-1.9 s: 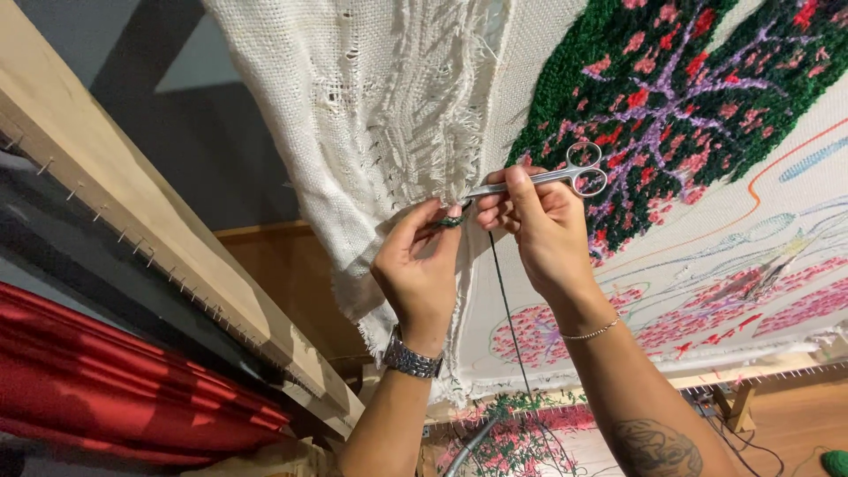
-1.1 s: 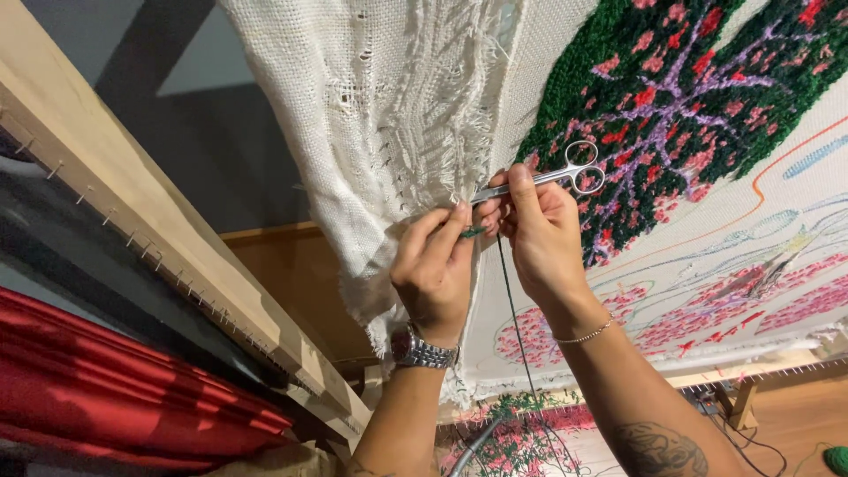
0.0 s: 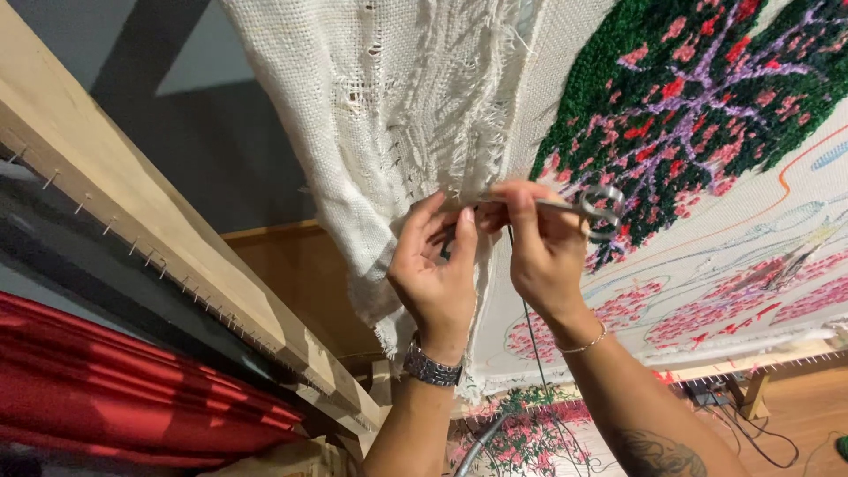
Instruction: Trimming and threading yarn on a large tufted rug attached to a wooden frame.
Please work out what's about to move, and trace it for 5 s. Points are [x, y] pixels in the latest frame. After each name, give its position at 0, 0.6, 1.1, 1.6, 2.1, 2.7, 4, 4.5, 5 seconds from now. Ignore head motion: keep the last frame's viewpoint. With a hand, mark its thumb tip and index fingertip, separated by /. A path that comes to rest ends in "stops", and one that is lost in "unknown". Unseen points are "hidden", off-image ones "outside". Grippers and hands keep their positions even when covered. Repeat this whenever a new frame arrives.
small silver scissors: [556, 205] [560, 174] [564, 176] [569, 172] [596, 182] [517, 273] [548, 210] [545, 200] [535, 207]
dark green yarn strand: [511, 241] [518, 263] [529, 270] [534, 268] [531, 269] [523, 221] [539, 316] [534, 306] [531, 290]
left hand: [467, 217]/[445, 191] [477, 220]/[456, 196] [473, 209]/[467, 197] [463, 225]/[461, 195] [459, 211]/[482, 178] [492, 177]/[473, 184] [477, 189]/[454, 194] [470, 184]/[472, 191] [470, 187]/[474, 189]
right hand: [520, 196]/[498, 192] [537, 167]/[504, 184] [531, 173]/[502, 190] [532, 171]/[505, 195] [574, 171]/[535, 185] [500, 266]/[504, 247] [502, 195]/[504, 195] [501, 188]/[500, 184] [483, 205]/[480, 211]

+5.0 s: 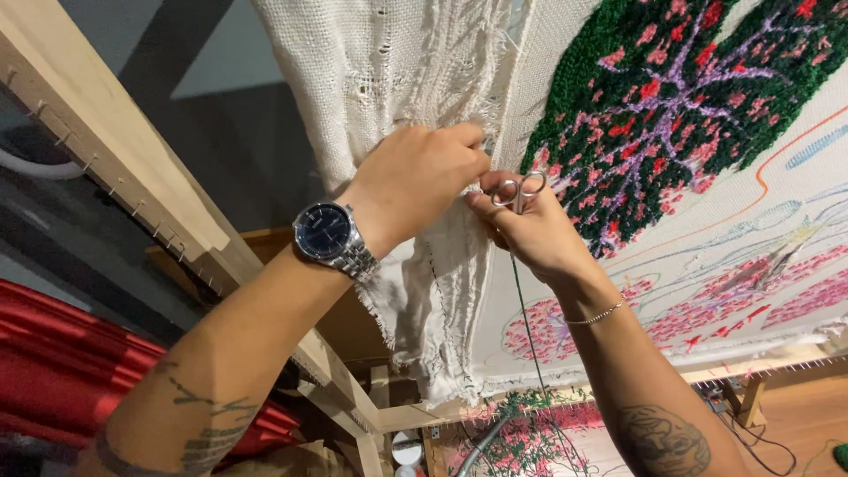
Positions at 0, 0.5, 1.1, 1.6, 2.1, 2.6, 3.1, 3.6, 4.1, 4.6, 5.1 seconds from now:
small silver scissors: [518, 196] [520, 197] [531, 188] [531, 213] [623, 220] [583, 203] [529, 224] [524, 230] [534, 222] [520, 217] [513, 234]
left hand: [459, 176]/[463, 178] [446, 188]/[460, 174] [442, 190]/[456, 173] [451, 190]/[459, 178] [471, 206]/[460, 193] [470, 202]/[458, 196] [474, 209]/[466, 199] [461, 218]/[464, 202] [456, 218]/[461, 196] [448, 229]/[455, 201] [440, 206]/[446, 163]
right hand: [472, 195]/[470, 201] [470, 199]/[472, 200] [476, 191]/[472, 194] [489, 200]/[479, 186] [562, 194]/[570, 190] [555, 189]/[546, 192] [495, 211]/[496, 202] [487, 213]/[487, 202] [494, 211]/[494, 198] [480, 208]/[476, 192] [481, 222]/[470, 200]

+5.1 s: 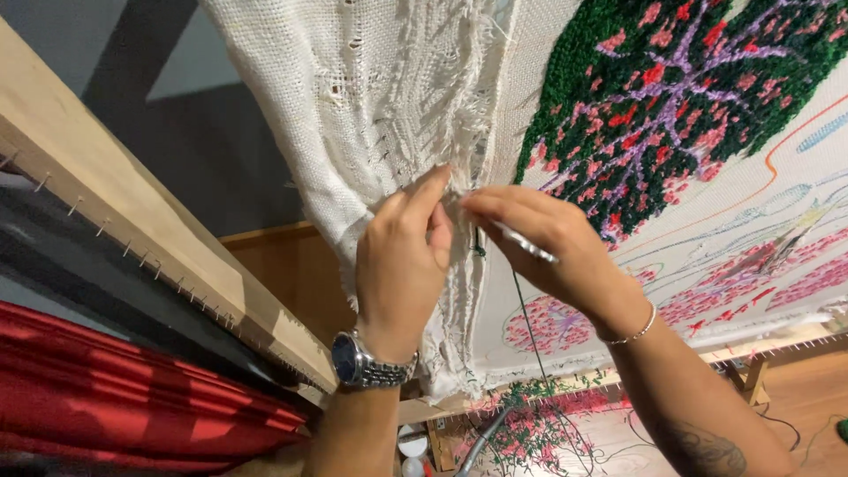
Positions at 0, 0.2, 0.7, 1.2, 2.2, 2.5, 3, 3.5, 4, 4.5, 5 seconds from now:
small silver scissors: [517, 238] [512, 235] [508, 234] [503, 231] [526, 236] [527, 247] [584, 213] [535, 218] [527, 235] [596, 220] [504, 216]
dark green yarn strand: [518, 286] [518, 286] [518, 286] [518, 286] [518, 286] [518, 286] [518, 286] [516, 215] [504, 220] [537, 266] [532, 320]
left hand: [437, 209]/[441, 163] [441, 215]/[446, 158] [443, 219]/[448, 161] [438, 219]/[445, 156] [452, 186]/[455, 158] [454, 180]/[455, 165] [452, 191]/[458, 161] [464, 221]/[460, 201] [445, 216]/[454, 190] [469, 221]/[467, 198] [468, 248]/[468, 199]
right hand: [481, 226]/[468, 203] [482, 217]/[469, 197] [482, 218]/[470, 198] [480, 217]/[465, 195] [490, 227]/[481, 208] [493, 237]/[479, 216] [555, 220]/[533, 225] [499, 241]/[515, 240] [494, 240]/[502, 231] [523, 201]/[515, 180] [482, 181]/[493, 181]

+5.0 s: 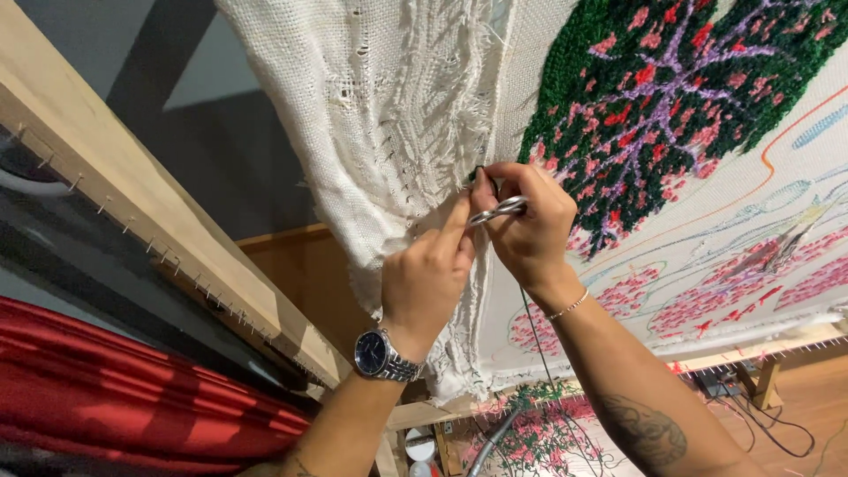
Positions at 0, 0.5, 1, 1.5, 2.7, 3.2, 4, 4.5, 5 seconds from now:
small silver scissors: [501, 209] [490, 177] [499, 192] [505, 202] [544, 221] [534, 232] [534, 228] [527, 205] [475, 194]
dark green yarn strand: [525, 299] [507, 269] [500, 267] [507, 271] [525, 264] [521, 266] [516, 269] [519, 273] [525, 291]
left hand: [467, 241]/[467, 194] [469, 250]/[459, 211] [459, 237]/[457, 191] [462, 212]/[456, 168] [472, 229]/[462, 189] [464, 235]/[459, 220] [479, 233]/[482, 232] [464, 216]/[465, 162] [447, 219]/[467, 151]
right hand: [480, 176]/[491, 176] [488, 187]/[494, 192] [468, 201]/[465, 203] [479, 199]/[486, 187] [498, 221]/[490, 213] [486, 235]/[480, 220] [490, 222]/[493, 213] [490, 185]/[494, 181] [469, 189]/[475, 167]

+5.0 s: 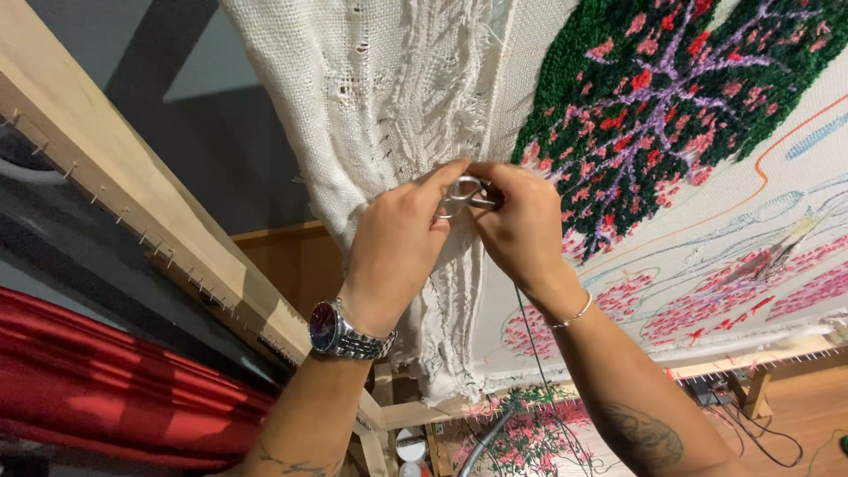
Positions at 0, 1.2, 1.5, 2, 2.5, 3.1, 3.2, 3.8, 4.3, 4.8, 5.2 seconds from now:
small silver scissors: [472, 197] [520, 161] [493, 166] [472, 170] [479, 161] [487, 157] [486, 159] [493, 167] [502, 169] [502, 170] [502, 184]
dark green yarn strand: [519, 297] [512, 270] [508, 271] [517, 268] [509, 264] stops
left hand: [443, 222]/[464, 154] [455, 196]/[468, 157] [459, 217]/[462, 155] [449, 222]/[457, 167] [452, 215]/[458, 162] [450, 220]/[458, 161] [457, 224]/[461, 167] [454, 214]/[449, 202] [448, 206]/[448, 202] [451, 202]/[450, 198] [449, 207]/[450, 206]
right hand: [466, 192]/[472, 170] [474, 188]/[474, 197] [466, 198]/[465, 216] [462, 200]/[482, 219] [461, 192]/[489, 218] [468, 178]/[493, 219] [468, 184]/[503, 221] [463, 192]/[487, 222] [466, 186]/[465, 207] [470, 183]/[470, 204] [465, 201]/[466, 214]

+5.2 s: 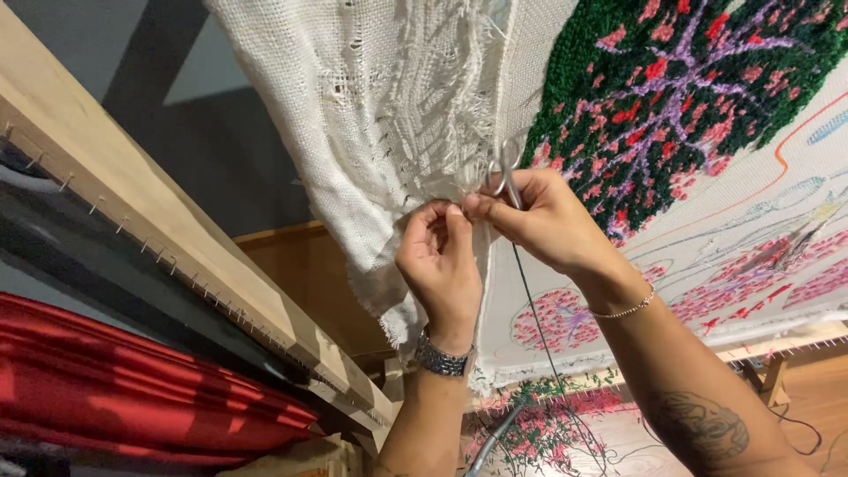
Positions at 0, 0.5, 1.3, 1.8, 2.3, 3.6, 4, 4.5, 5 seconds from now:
small silver scissors: [511, 186] [509, 172] [512, 168] [510, 174] [495, 183] [589, 233] [574, 242] [566, 228] [558, 234]
dark green yarn strand: [519, 268] [524, 267] [524, 271] [520, 268] [529, 275] [525, 268] [526, 268] [484, 211] [486, 203]
left hand: [456, 211]/[457, 209] [465, 210]/[465, 208] [460, 211]/[459, 204] [444, 203]/[446, 174] [448, 194]/[458, 166] [453, 207]/[443, 228] [455, 201]/[442, 229] stops
right hand: [473, 204]/[474, 217] [480, 198]/[481, 211] [481, 194]/[487, 200] [481, 195]/[488, 214] [481, 212]/[482, 221] [601, 209]/[582, 196] [617, 209]/[524, 239] [517, 215]/[512, 203] [503, 218]/[499, 206]

